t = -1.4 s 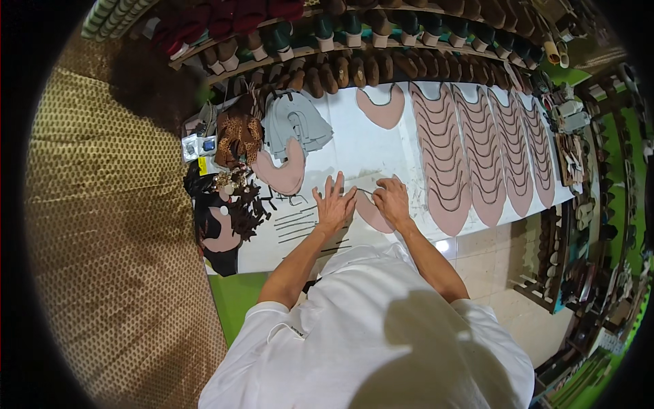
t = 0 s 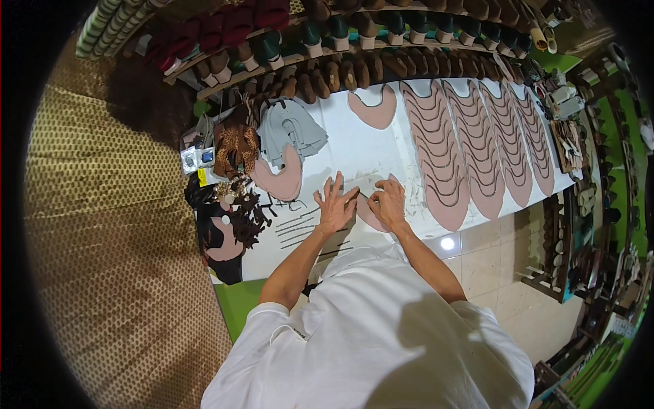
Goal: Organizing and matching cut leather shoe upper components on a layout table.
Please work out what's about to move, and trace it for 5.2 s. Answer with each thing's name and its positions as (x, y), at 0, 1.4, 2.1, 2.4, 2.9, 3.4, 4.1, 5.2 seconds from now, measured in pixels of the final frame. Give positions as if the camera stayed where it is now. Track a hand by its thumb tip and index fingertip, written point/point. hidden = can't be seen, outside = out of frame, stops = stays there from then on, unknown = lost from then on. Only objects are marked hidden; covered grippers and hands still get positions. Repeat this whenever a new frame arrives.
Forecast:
thin black trim strip: (366, 197) (363, 195) (371, 203) (371, 202) (371, 203) (372, 204) (376, 206) (380, 206)
left hand: (354, 203)/(358, 192) (353, 207)/(362, 195) (360, 211)/(365, 199) (360, 211)/(366, 198) (358, 209)/(366, 200) (361, 214)/(370, 203) (367, 217)/(370, 203) (369, 218)/(376, 205)
right hand: (371, 202)/(374, 200) (369, 201)/(370, 199) (377, 210)/(380, 205) (378, 206)/(381, 205) (376, 207)/(379, 207) (376, 207)/(379, 205) (386, 213)/(389, 210) (387, 206)/(391, 206)

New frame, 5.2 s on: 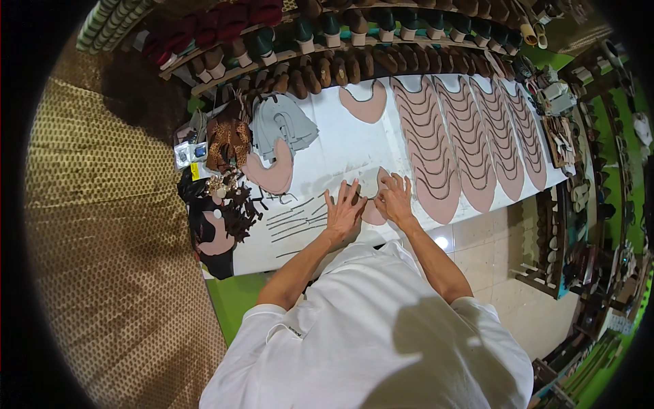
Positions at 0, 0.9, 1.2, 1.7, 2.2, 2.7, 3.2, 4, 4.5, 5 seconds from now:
pink U-shaped leather upper: (372, 214) (376, 213) (376, 211) (378, 210) (379, 209) (381, 207) (382, 205) (382, 203) stops
thin black trim strip: (370, 199) (374, 197) (375, 197) (375, 195) (376, 193) (378, 190) stops
left hand: (359, 212)/(366, 198) (363, 214)/(368, 200) (361, 216)/(367, 199) (364, 216)/(368, 198) (368, 213)/(372, 195) (374, 207)/(374, 190) (380, 211)/(374, 193) stops
right hand: (378, 200)/(381, 200) (384, 207)/(386, 199) (388, 197)/(388, 194) (387, 192)/(388, 190) (385, 190)/(386, 188) (385, 189)/(384, 186) (388, 193)/(387, 189) (383, 183)/(384, 182) (384, 185)/(383, 180) (383, 180)/(383, 177)

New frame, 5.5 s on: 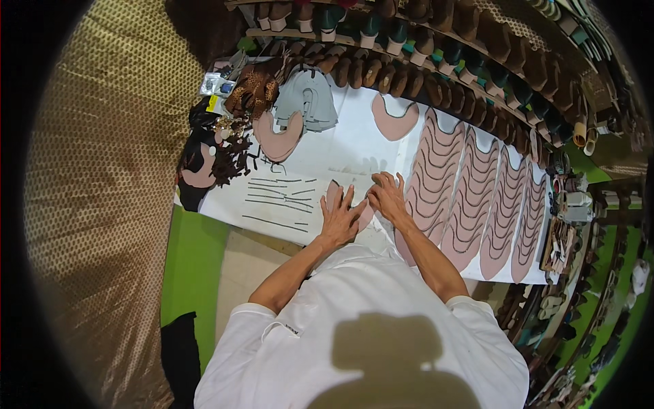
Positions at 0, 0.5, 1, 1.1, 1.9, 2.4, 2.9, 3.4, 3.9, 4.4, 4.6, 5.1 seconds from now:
pink U-shaped leather upper: (366, 216) (366, 216) (366, 213) (366, 215) (352, 220) (349, 221) (349, 221) (350, 222) (350, 222) (361, 221) stops
thin black trim strip: (366, 197) (365, 198) (364, 199) (364, 200) (354, 206) (352, 207) (352, 207) (351, 207) (350, 208) (362, 203) (364, 199) (366, 196)
short black trim offcut: hidden hidden hidden hidden hidden hidden (364, 199) (310, 182) (309, 175) stops
left hand: (355, 221)/(364, 205) (355, 223)/(365, 204) (357, 222)/(363, 204) (355, 222)/(359, 206) (298, 227)/(296, 222) (318, 212)/(316, 210) (315, 211)/(314, 209) (304, 210)/(303, 208) (303, 183)/(303, 176) (354, 209)/(360, 201) (358, 208)/(364, 200) (359, 207)/(366, 197)
right hand: (371, 195)/(373, 193) (370, 196)/(372, 193) (370, 195)/(372, 187) (371, 196)/(375, 190) (380, 204)/(382, 199) (364, 206)/(365, 201) (364, 202)/(366, 197) (314, 183)/(313, 181) (373, 186)/(374, 184) (373, 192)/(372, 189) stops

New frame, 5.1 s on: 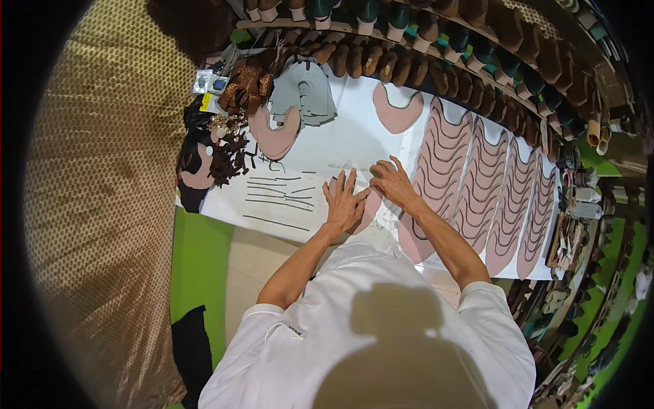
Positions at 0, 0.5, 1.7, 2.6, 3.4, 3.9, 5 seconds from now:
pink U-shaped leather upper: (367, 216) (366, 214) (368, 212) (358, 216) (356, 210) (383, 160) (390, 136)
thin black trim strip: (369, 191) (372, 185) (371, 186) (358, 203) (358, 198) (386, 148) (393, 122)
left hand: (362, 202)/(369, 192) (361, 202)/(368, 189) (363, 202)/(369, 189) (346, 201)/(341, 180) (336, 188)/(332, 186) (361, 138)/(358, 135) (368, 114)/(363, 109)
right hand: (377, 186)/(376, 185) (387, 180)/(386, 173) (380, 181)/(379, 176) (375, 197)/(371, 189) (385, 192)/(388, 192) (411, 149)/(415, 149) (418, 122)/(424, 120)

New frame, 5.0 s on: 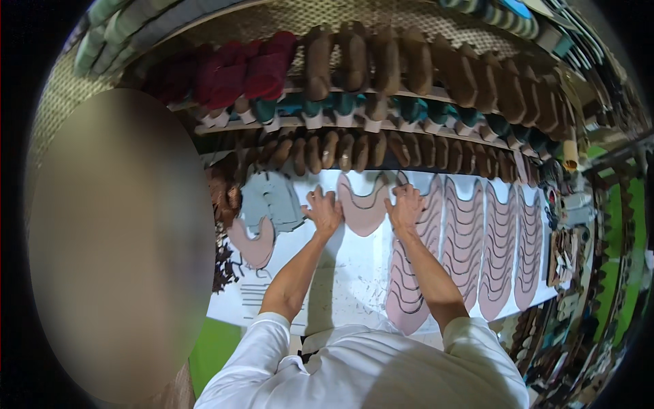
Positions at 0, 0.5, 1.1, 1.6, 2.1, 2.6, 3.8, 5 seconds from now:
pink U-shaped leather upper: (255, 253) (255, 253) (255, 253) (256, 245) (245, 220) (261, 190) (349, 300) (349, 299)
thin black trim strip: (253, 318) (253, 318) (253, 318) (253, 318) (253, 318) (253, 318) (253, 318) (272, 324)
left hand: (339, 203)/(333, 197) (326, 263)/(322, 254) (264, 276)/(262, 268) (262, 271)/(265, 261) (265, 259)/(263, 247) (259, 257)/(257, 246) (278, 314)/(276, 305) (255, 311)/(254, 308)
right hand: (388, 201)/(394, 197) (354, 245)/(355, 242) (273, 260)/(271, 256) (273, 254)/(274, 252) (256, 215)/(256, 209) (275, 194)/(277, 186) (322, 321)/(323, 316) (318, 320)/(320, 318)

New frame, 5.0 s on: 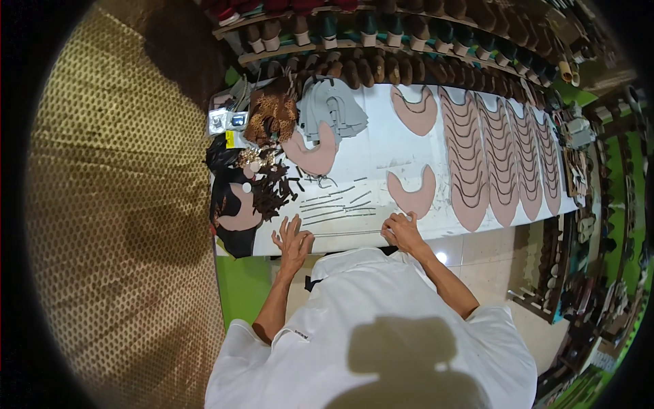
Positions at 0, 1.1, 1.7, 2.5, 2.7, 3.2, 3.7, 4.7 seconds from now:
thin black trim strip: (347, 233) (401, 188) (392, 181) (387, 180) (388, 179) (393, 181) stops
left hand: (313, 239)/(310, 237) (380, 190)/(385, 182) (385, 193)/(384, 182) (385, 194)/(385, 182) (386, 194)/(387, 176) (386, 193)/(386, 176) (385, 193)/(386, 176) (381, 190)/(388, 178)
right hand: (384, 232)/(386, 231) (418, 202)/(421, 198) (400, 182)/(402, 180) (390, 177)/(392, 176) (391, 176)/(392, 175) (401, 187)/(402, 185) (404, 183)/(406, 183) (400, 187)/(403, 187)

